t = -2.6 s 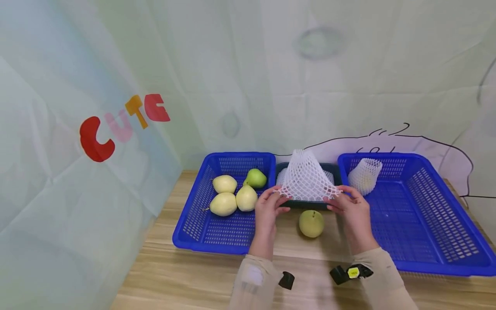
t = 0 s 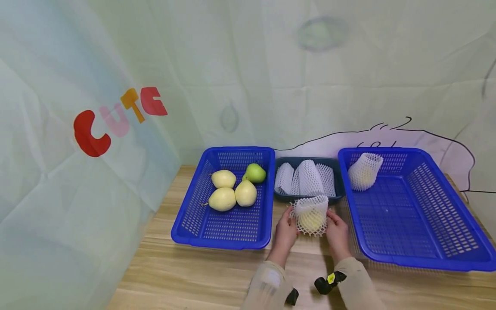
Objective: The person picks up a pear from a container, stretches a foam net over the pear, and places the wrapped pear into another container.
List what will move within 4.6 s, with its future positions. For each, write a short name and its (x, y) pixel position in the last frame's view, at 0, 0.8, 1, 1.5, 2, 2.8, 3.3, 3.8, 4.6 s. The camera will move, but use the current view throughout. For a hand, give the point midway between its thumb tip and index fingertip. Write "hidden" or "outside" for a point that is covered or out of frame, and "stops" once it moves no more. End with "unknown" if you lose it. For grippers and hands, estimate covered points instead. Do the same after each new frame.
yellow pear: (312, 220) (312, 220) (312, 220) (311, 219) (311, 207) (359, 172) (403, 155) (404, 167) (397, 175)
white foam net sleeve: (312, 214) (311, 217) (312, 217) (311, 217) (311, 204) (363, 166) (408, 149) (406, 162) (399, 172)
left hand: (283, 211) (285, 215) (282, 214) (287, 216) (283, 202) (273, 193) (262, 207) stops
right hand: (316, 213) (316, 215) (319, 214) (307, 218) (304, 205) (347, 172) (390, 156) (392, 168) (387, 178)

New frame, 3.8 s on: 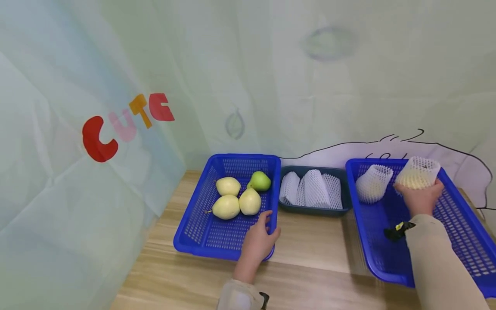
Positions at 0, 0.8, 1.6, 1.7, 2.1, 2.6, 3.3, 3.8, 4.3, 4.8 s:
yellow pear: (415, 179) (407, 188) stops
white foam net sleeve: (418, 174) (410, 185) stops
yellow pear: (226, 207) (226, 207) (226, 207) (226, 207) (226, 207) (226, 207) (227, 207) (228, 203) (248, 187) (289, 199)
left hand: (266, 218) (266, 219) (266, 218) (266, 217) (266, 217) (234, 172) (220, 201) (223, 195) (241, 188) (279, 199)
right hand: (402, 180) (397, 190) unknown

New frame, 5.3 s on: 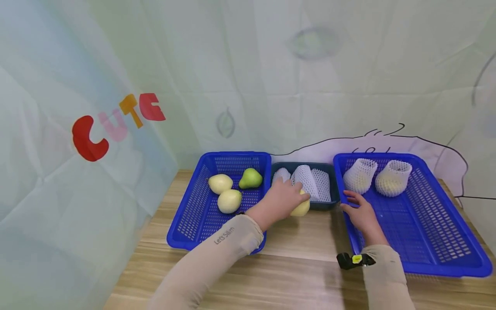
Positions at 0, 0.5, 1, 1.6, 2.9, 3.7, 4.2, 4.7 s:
yellow pear: (299, 204) (307, 224) (306, 227) hidden (304, 223) stops
white foam net sleeve: (305, 181) (305, 181) (305, 181) (305, 181) (305, 181) (305, 183) (310, 170) (296, 183)
left hand: (290, 201) (300, 216) (298, 221) (299, 224) (263, 215) (264, 215) (261, 208) (277, 191)
right hand: (333, 197) (333, 198) (333, 198) (333, 197) (325, 185) (302, 182) (310, 173) (302, 187)

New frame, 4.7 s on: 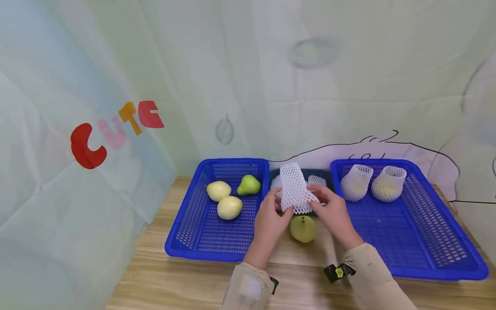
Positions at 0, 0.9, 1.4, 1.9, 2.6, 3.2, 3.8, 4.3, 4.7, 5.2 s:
white foam net sleeve: (295, 189) (303, 185) (300, 191) (305, 209) (304, 223) stops
left hand: (276, 196) (268, 196) (266, 196) (276, 200) (277, 214) (277, 215) (277, 219) (278, 218) (270, 204) (258, 217)
right hand: (300, 193) (320, 192) (316, 196) (314, 201) (309, 217) (307, 221) (309, 223) (307, 218) (296, 221) (293, 222)

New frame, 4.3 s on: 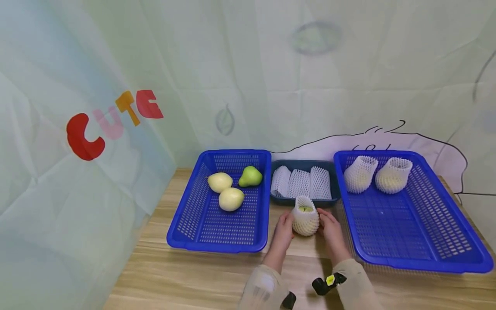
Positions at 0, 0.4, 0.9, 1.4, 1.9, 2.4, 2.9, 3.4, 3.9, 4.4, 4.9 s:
yellow pear: (305, 220) (304, 218) (304, 218) (307, 205) (367, 160) (373, 183) (369, 189) (365, 196) stops
white foam net sleeve: (305, 216) (304, 214) (304, 214) (311, 201) (372, 155) (376, 178) (372, 184) (366, 190) stops
left hand: (280, 210) (272, 197) (260, 210) stops
right hand: (309, 211) (298, 213) (295, 215) (300, 203) (357, 162) (365, 183) (359, 188) (354, 195) stops

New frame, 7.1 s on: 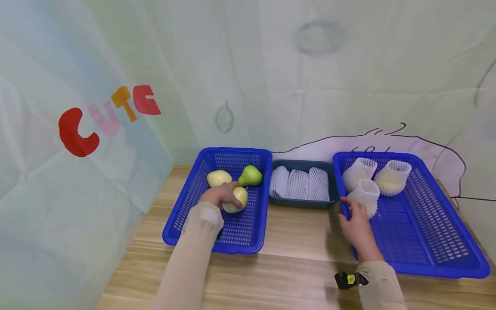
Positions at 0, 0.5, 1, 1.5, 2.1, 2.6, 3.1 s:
yellow pear: (236, 200) (257, 183) (287, 184) (302, 192) (305, 214) (305, 220) (305, 220)
left hand: (233, 196) (252, 178) (280, 177) (294, 187) (296, 210) (296, 216) (294, 215)

